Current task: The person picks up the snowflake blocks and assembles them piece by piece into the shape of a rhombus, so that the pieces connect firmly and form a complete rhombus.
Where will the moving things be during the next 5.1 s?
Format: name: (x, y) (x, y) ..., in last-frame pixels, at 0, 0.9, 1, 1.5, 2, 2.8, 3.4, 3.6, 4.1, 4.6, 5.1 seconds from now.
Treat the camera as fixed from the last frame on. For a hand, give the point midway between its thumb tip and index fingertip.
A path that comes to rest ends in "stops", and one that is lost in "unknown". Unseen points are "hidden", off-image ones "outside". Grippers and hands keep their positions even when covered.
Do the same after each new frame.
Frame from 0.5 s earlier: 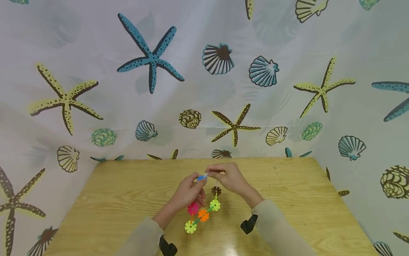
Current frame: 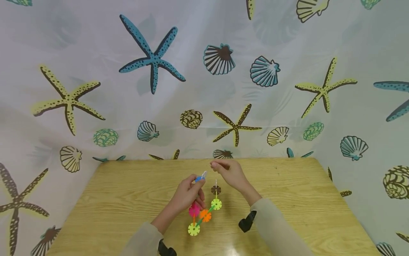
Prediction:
purple snowflake block: hidden (199, 189) (199, 189) (200, 189) (206, 182) (208, 167) (208, 167) (209, 168) (209, 169) (210, 170) (208, 167)
left hand: (194, 177) (191, 177) (191, 177) (190, 177) (191, 177) (192, 176) (194, 175) (195, 176) (196, 176) (198, 177) (197, 169)
right hand: (200, 160) (190, 182) (190, 182) (190, 183) (198, 175) (198, 161) (199, 160) (200, 161) (200, 162) (200, 163) (205, 160)

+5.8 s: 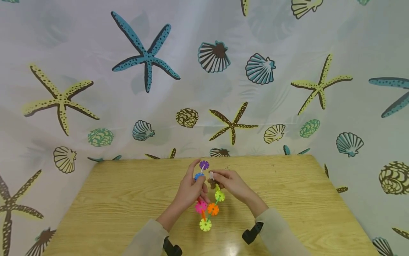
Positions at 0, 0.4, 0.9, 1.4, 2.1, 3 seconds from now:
left hand: (193, 162) (194, 163) (195, 163) (196, 164) (199, 164) (194, 177)
right hand: (201, 169) (200, 165) (201, 164) (201, 162) (204, 160) (208, 172)

